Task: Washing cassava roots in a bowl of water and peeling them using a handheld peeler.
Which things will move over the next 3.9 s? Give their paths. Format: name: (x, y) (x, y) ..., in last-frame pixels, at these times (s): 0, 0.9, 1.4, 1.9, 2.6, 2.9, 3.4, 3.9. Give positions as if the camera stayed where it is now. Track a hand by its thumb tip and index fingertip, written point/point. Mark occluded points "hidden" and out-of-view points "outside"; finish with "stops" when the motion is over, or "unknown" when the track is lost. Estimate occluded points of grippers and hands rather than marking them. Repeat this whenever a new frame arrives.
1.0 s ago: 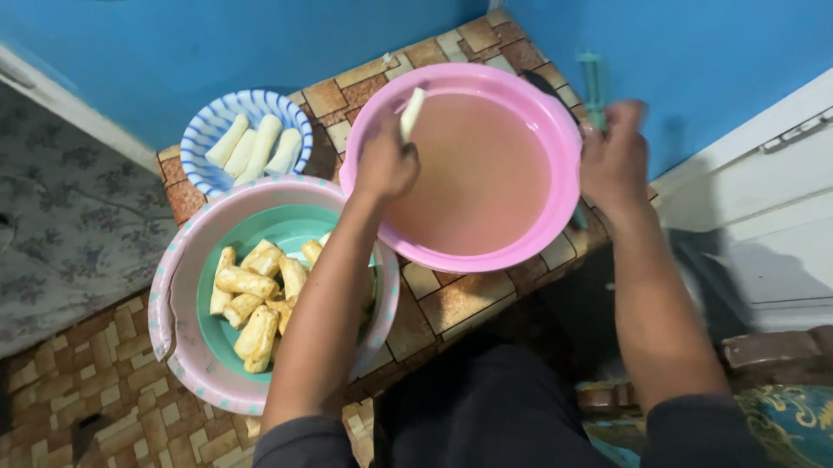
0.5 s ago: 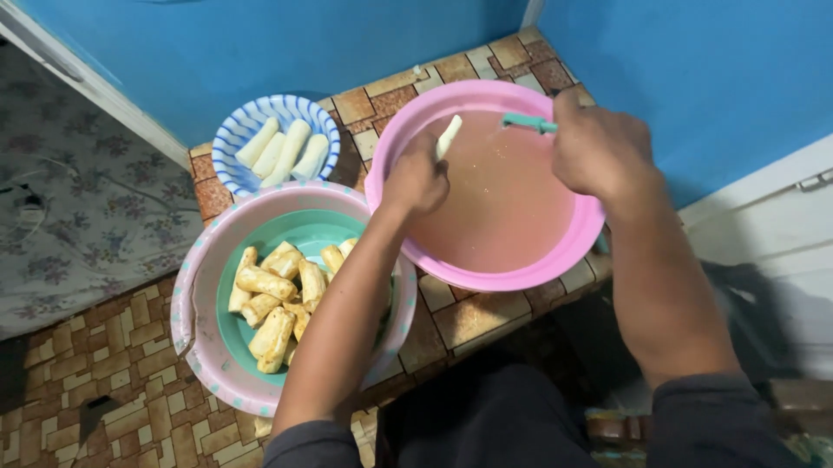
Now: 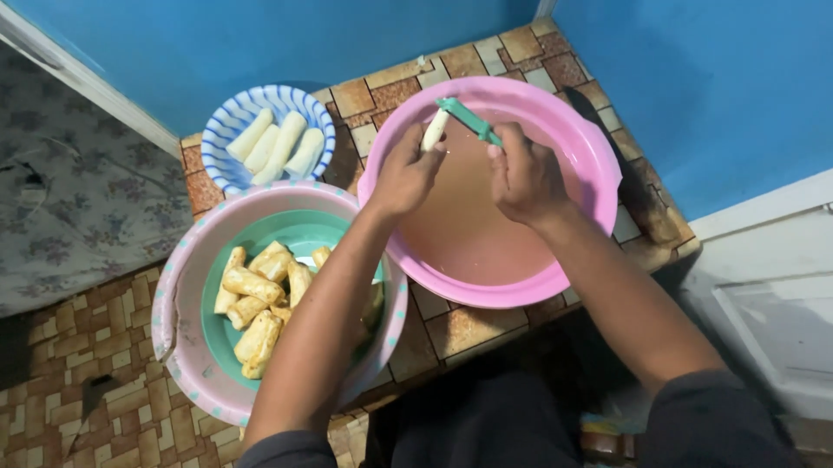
teal handheld peeler: (470, 121) (452, 132) (451, 134) (452, 132) (495, 108) (476, 136) (480, 171) (496, 124)
left hand: (440, 146)/(443, 141) (443, 142)/(446, 131) (441, 144)/(439, 144) (441, 144)/(436, 145) (441, 151)/(429, 123) (436, 151)/(424, 135) (433, 152)/(430, 125) (435, 151)/(429, 148)
right hand: (499, 147)/(494, 140) (474, 163)/(480, 154) (473, 164)/(477, 154) (475, 163)/(482, 152) (501, 138)/(511, 134) (490, 154)/(504, 159) (497, 177)/(504, 180) (512, 144)/(528, 136)

